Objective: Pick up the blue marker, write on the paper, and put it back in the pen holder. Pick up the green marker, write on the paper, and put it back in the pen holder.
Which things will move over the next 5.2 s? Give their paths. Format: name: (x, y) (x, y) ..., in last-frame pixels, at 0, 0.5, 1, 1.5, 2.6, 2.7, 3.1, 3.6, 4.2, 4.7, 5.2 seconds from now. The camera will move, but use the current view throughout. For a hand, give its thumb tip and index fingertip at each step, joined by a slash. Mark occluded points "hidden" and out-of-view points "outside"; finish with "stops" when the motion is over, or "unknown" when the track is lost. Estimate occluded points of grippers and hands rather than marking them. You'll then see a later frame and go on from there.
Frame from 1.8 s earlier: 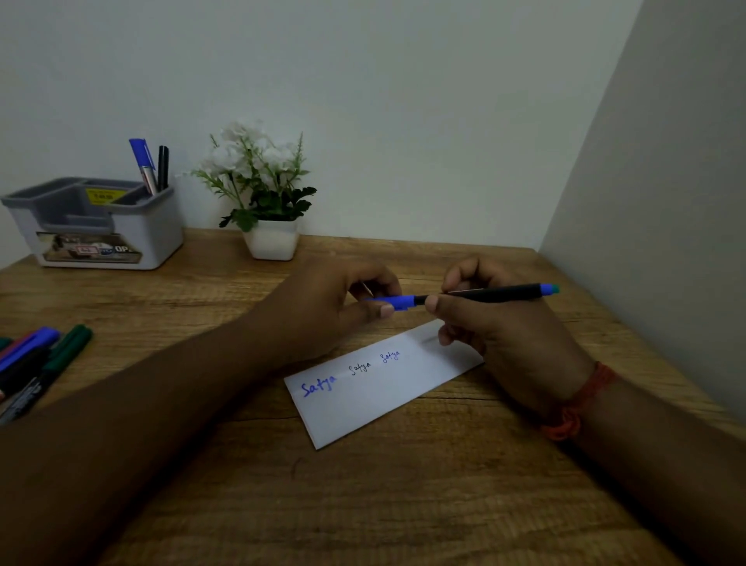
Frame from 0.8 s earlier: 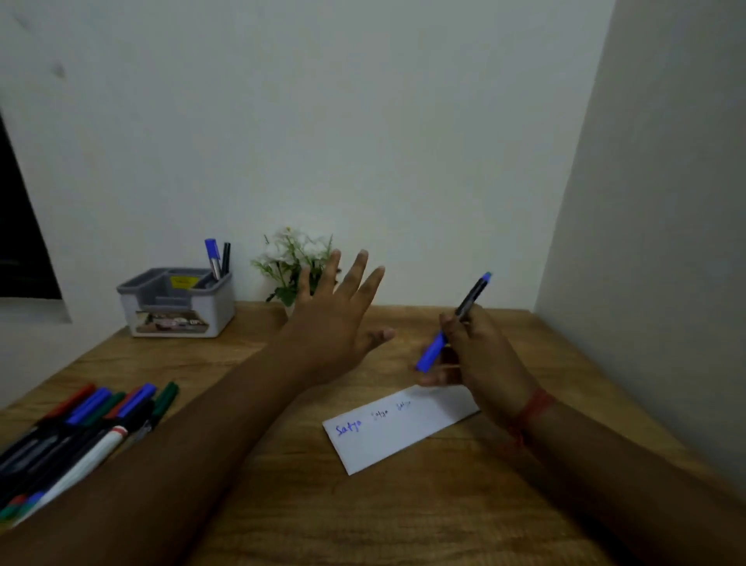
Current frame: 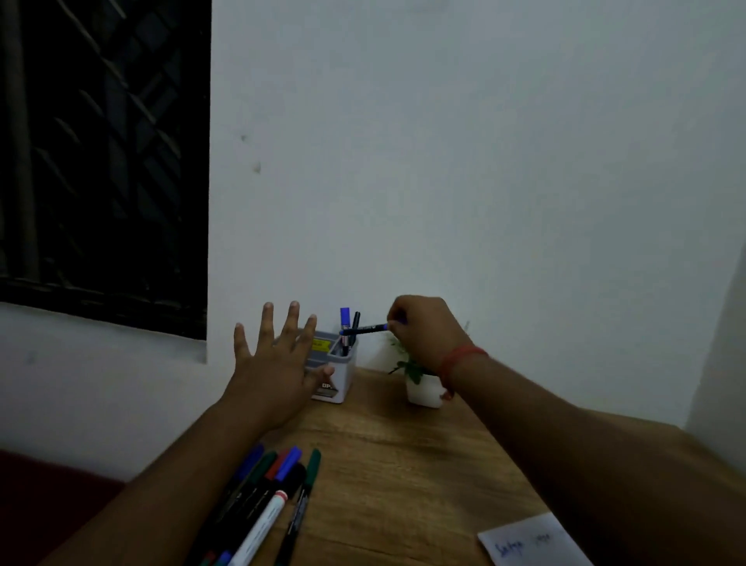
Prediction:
black marker with blue trim: (375, 328) (352, 335) stops
black marker with green trim: (300, 509) (300, 509) (300, 509) (300, 517) (460, 462) (513, 447) (626, 475) (661, 482) (674, 458) (649, 476) (667, 510)
green marker cap: (312, 467) (312, 467) (312, 467) (313, 469) (420, 436) (465, 432) (568, 459) (544, 467) (543, 486) stops
left hand: (331, 364)/(311, 312) (329, 366)/(308, 315) (322, 409)/(312, 352) (307, 458)/(332, 459) (411, 433)/(425, 431) (452, 430)/(465, 426) (567, 458)/(574, 459) (534, 463)/(544, 463) (545, 464)/(537, 439) (574, 494)/(549, 425) (569, 502)/(540, 422)
right hand: (392, 319)/(391, 322) (359, 314)/(356, 311) (372, 315)/(358, 294) (417, 385)/(411, 371) (568, 475)/(555, 453) (560, 489)/(551, 454) (582, 463)/(593, 466) (598, 463)/(615, 477) (619, 449)/(609, 448) (594, 499)/(590, 501) (600, 522)/(603, 519)

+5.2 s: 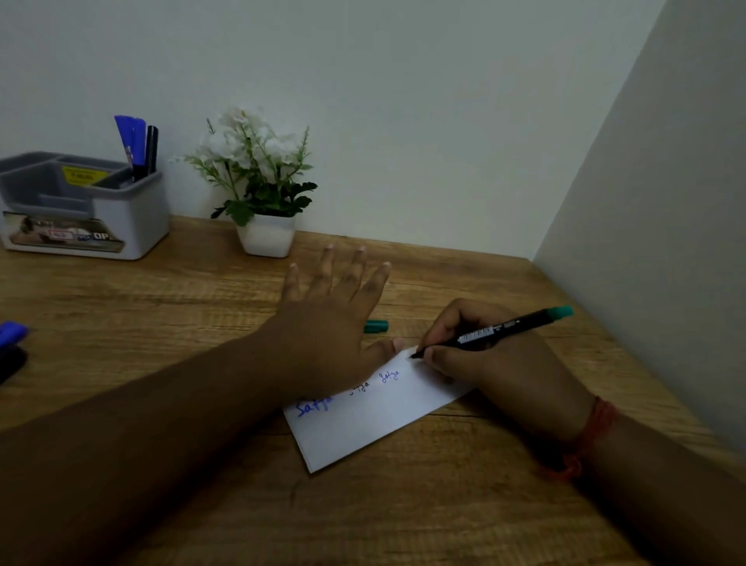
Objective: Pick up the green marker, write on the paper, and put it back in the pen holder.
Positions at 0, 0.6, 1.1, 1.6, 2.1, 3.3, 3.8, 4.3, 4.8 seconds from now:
black marker with green trim: (493, 333) (488, 332) (491, 326) (490, 325) (493, 324) (487, 324) (546, 297) (536, 307) (524, 314)
green marker cap: (374, 327) (374, 327) (374, 327) (374, 327) (374, 327) (374, 327) (374, 327) (368, 321) (398, 305)
left hand: (402, 337)/(386, 257) (402, 340)/(391, 252) (402, 340)/(391, 253) (401, 340)/(392, 254) (401, 340)/(391, 253) (402, 340)/(392, 254) (386, 309)/(381, 241) (373, 322)/(378, 311) (393, 306)/(401, 297)
right hand: (428, 353)/(430, 350) (424, 354)/(426, 355) (428, 352)/(431, 353) (426, 348)/(430, 349) (433, 349)/(436, 351) (429, 345)/(433, 349) (464, 304)/(465, 308) (459, 306)/(461, 296) (466, 309)/(447, 299)

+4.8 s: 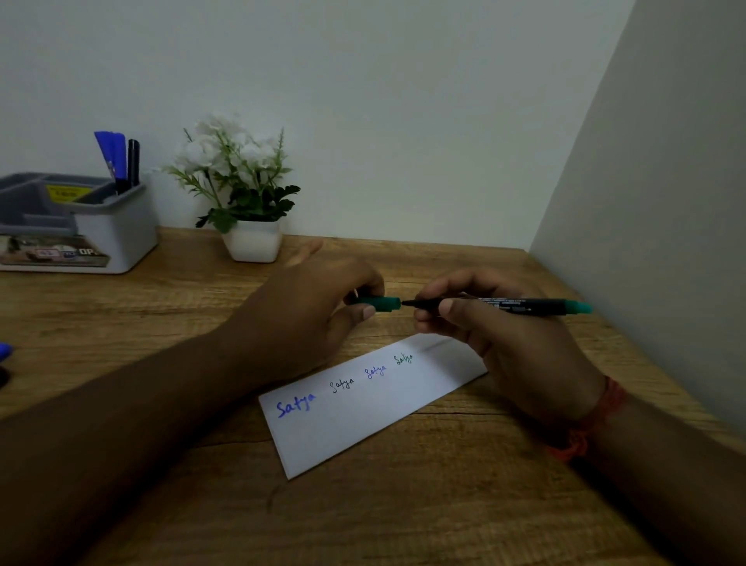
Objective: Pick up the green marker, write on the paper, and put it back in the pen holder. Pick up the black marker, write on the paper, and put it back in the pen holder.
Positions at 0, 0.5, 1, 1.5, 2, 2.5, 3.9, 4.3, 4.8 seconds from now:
black marker with green trim: (498, 306) (481, 309) (468, 284) (415, 242) (177, 162) (135, 170) (108, 180) stops
white-barrelled black marker: hidden hidden hidden hidden outside outside outside (1, 465) (159, 404)
green marker cap: (377, 303) (399, 312) (409, 294) (398, 302) hidden hidden (105, 164) stops
black marker cap: hidden hidden hidden hidden outside outside outside (6, 391) (96, 370)
left hand: (375, 305)/(383, 296) (390, 313)/(398, 303) (402, 303)/(407, 292) (317, 225)/(291, 125) (44, 212)/(3, 121) (2, 203)/outside outside/(12, 357) outside/(50, 372) (85, 378)/(120, 353)
right hand: (447, 304)/(426, 295) (425, 312)/(441, 305) (434, 278)/(434, 289) (386, 253)/(397, 256) (180, 171)/(197, 188) (108, 132)/(131, 136) (272, 313)/(280, 269) (269, 317)/(277, 277) (291, 313)/(292, 280)

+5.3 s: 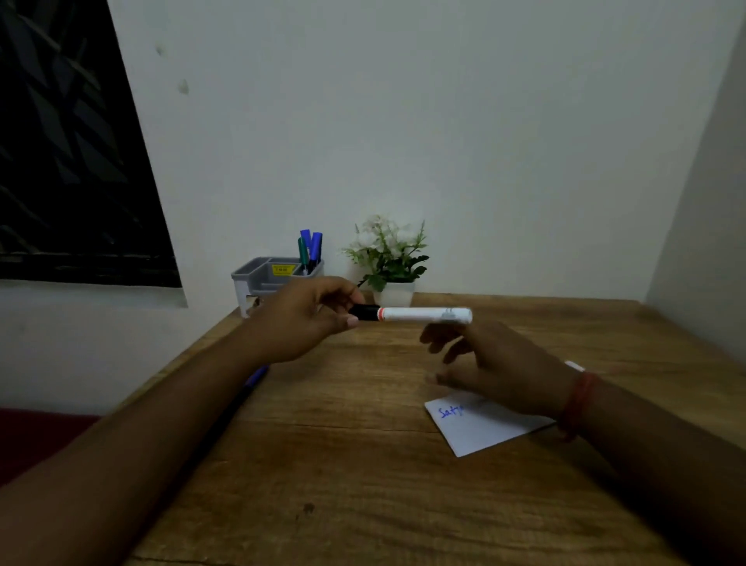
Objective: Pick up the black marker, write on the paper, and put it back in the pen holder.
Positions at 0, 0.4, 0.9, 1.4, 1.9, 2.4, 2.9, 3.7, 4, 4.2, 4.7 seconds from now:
white-barrelled black marker: (410, 314) (517, 279) (539, 320) (628, 277) (582, 311) (600, 331) (599, 354) (595, 359) (596, 357) (596, 355) (601, 352)
white paper strip: (501, 418) (501, 418) (501, 418) (501, 418) (501, 418) (507, 416) (495, 442) (495, 433) stops
black marker cap: (364, 312) (464, 290) (494, 334) (480, 336) (491, 363) stops
left hand: (356, 321)/(366, 304) (469, 301)/(475, 290) (493, 331)/(503, 346) (490, 343)/(490, 346) (493, 354)/(490, 339) (522, 364)/(508, 317) (531, 384)/(515, 324) (524, 380)/(508, 318) stops
right hand: (427, 372)/(416, 328) (478, 294)/(474, 287) (508, 334)/(512, 336) (577, 286)/(583, 288) (542, 326)/(536, 319) (558, 354)/(554, 354) (550, 375)/(549, 375) (547, 381)/(549, 383) (546, 377)/(550, 380) (548, 375)/(552, 379) (553, 375)/(557, 379)

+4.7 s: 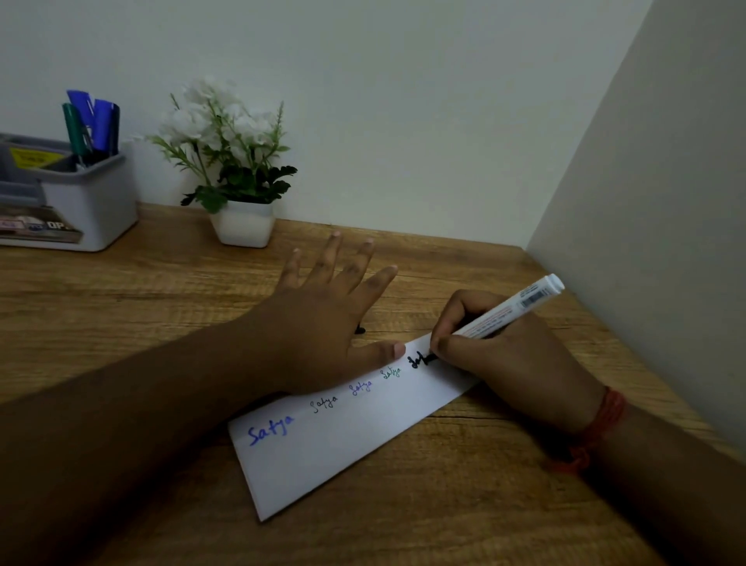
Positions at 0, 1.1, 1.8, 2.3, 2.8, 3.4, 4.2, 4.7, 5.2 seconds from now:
white-barrelled black marker: (497, 317) (497, 311) (515, 300) (471, 314) (462, 317) (459, 305) (385, 208) (86, 134) (62, 127)
black marker cap: (360, 330) (360, 330) (360, 330) (350, 318) (377, 317) (389, 305) (331, 247) hidden hidden
left hand: (402, 348)/(395, 262) (402, 348)/(398, 262) (355, 311)/(361, 280) (352, 323)/(358, 311) (372, 322)/(388, 308) (381, 308)/(397, 300) (240, 213)/(232, 108) outside outside
right hand: (436, 341)/(439, 346) (441, 334)/(444, 339) (452, 300)/(463, 292) (442, 313)/(428, 303) (437, 317)/(424, 313) (438, 310)/(430, 306) (373, 187)/(356, 210) (87, 165)/(106, 168) (61, 99)/(58, 92)

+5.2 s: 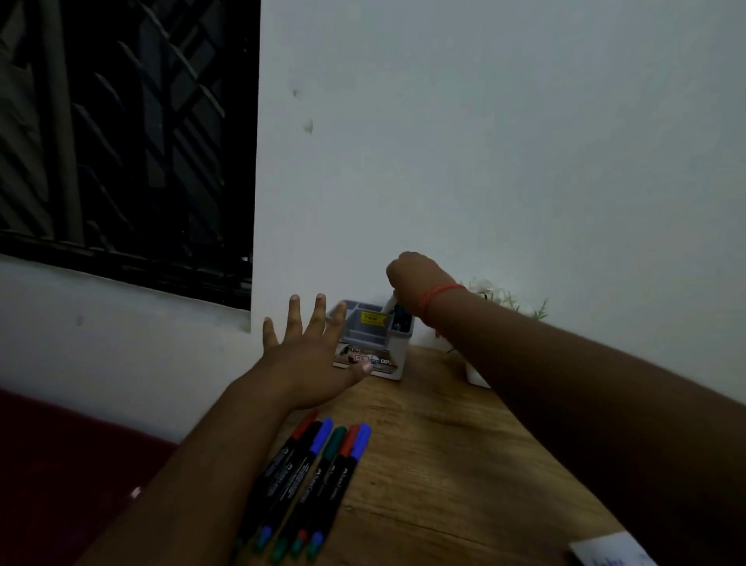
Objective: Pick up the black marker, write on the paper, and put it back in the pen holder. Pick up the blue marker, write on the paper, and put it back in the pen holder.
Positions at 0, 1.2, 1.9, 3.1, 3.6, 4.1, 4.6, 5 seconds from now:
black marker with blue trim: (340, 487) (359, 497) (501, 434) outside outside outside outside outside
blue marker cap: (360, 441) (373, 448) (445, 416) (700, 480) (669, 482) (666, 493) stops
left hand: (371, 365)/(343, 300) (364, 453)/(393, 448) (445, 424)/(458, 414) (681, 484)/(689, 476) (653, 489)/(650, 473) (660, 486)/(637, 450) (656, 541)/(648, 439) (655, 527)/(648, 437)
right hand: (406, 290)/(403, 285) (473, 363)/(458, 348) (533, 459)/(507, 417) (723, 482)/(729, 478) outside outside outside outside

